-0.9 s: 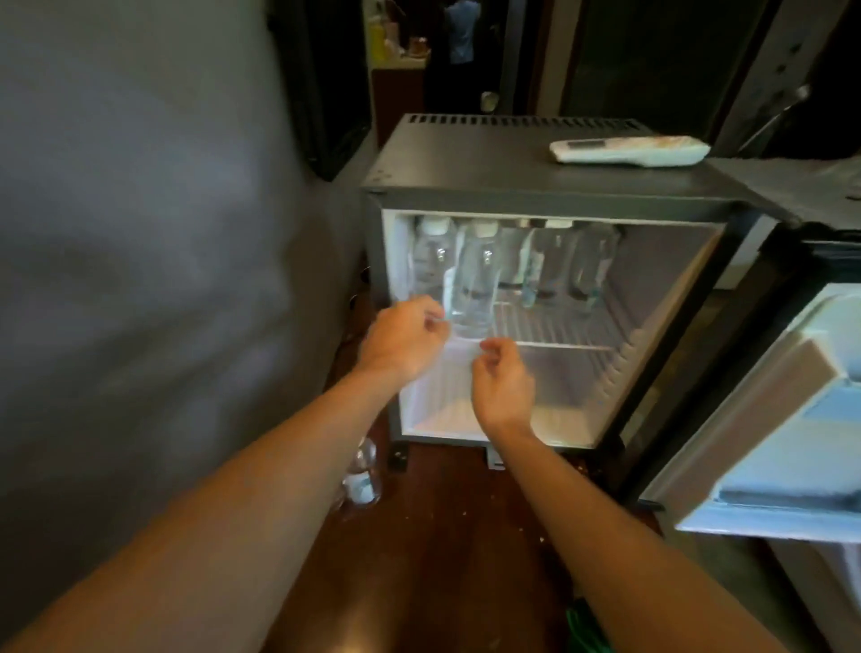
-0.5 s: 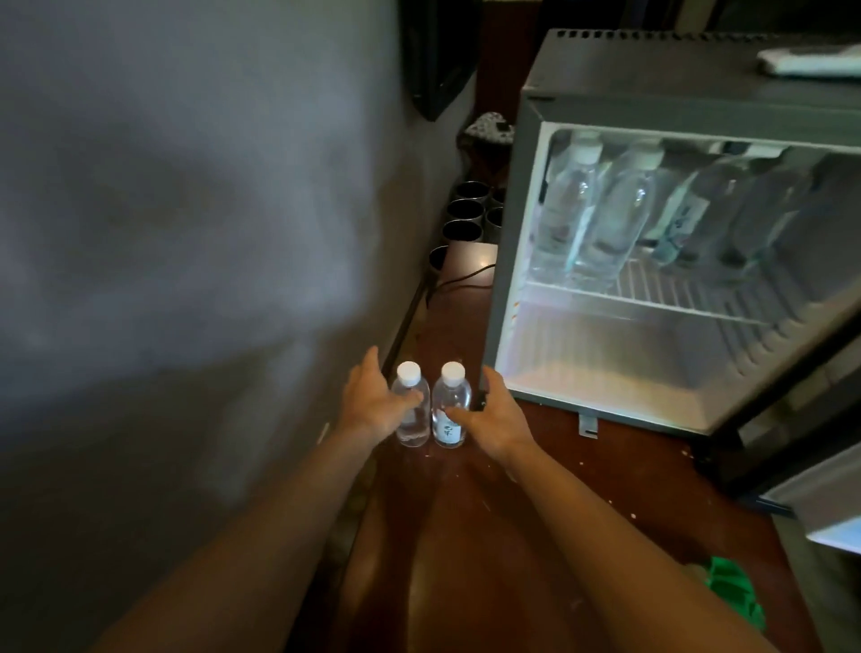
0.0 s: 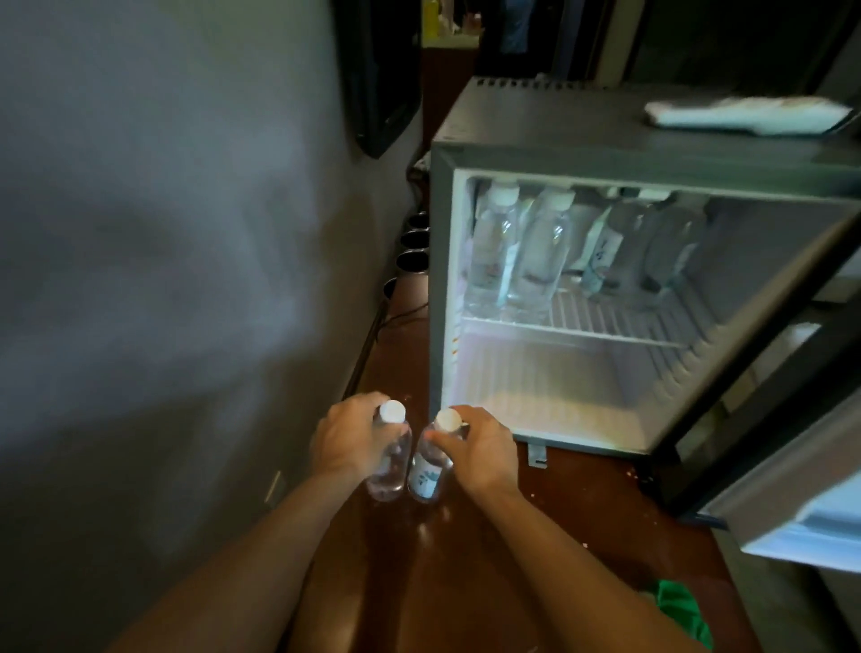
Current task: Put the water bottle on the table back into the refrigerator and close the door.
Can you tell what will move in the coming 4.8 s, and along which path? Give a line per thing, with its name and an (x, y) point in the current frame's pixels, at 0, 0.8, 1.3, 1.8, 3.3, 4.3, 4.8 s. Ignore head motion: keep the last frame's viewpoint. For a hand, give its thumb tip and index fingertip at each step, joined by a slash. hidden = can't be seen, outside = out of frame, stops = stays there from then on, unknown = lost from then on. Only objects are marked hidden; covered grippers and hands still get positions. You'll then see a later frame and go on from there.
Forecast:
clear water bottle with white cap: (389, 454) (621, 253) (617, 259) (651, 243) stops
clear water bottle with white cap and label: (433, 458) (679, 277) (650, 274) (671, 266) stops
gray mini fridge door: (794, 451) (794, 451) (794, 451) (794, 451) outside outside outside
green cloth: (682, 610) (682, 610) (682, 610) (682, 610) (682, 610) (535, 565) (480, 599)
left hand: (405, 421)/(397, 409) (632, 216)/(611, 224) (638, 208)/(601, 211) (647, 292)/(628, 263) outside/(782, 390) (552, 585)/(543, 500) unknown
right hand: (429, 427)/(447, 414) (700, 226)/(720, 234) (681, 212)/(688, 224) (692, 276)/(712, 272) outside outside outside

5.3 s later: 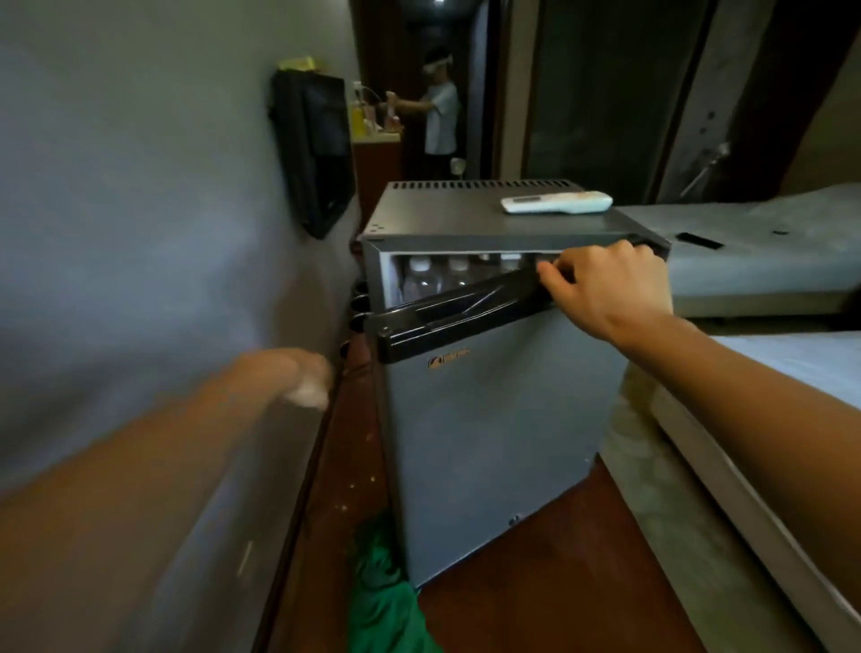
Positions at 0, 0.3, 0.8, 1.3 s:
gray mini fridge door: (500, 411) (491, 398) (494, 364) (499, 357)
green cloth: (385, 599) (376, 564) (365, 540) (350, 507)
left hand: (321, 402)/(315, 392) (369, 545)/(387, 478) unknown
right hand: (536, 258)/(563, 285) (533, 255)/(553, 273) (505, 292)/(534, 238) (492, 288)/(501, 195)

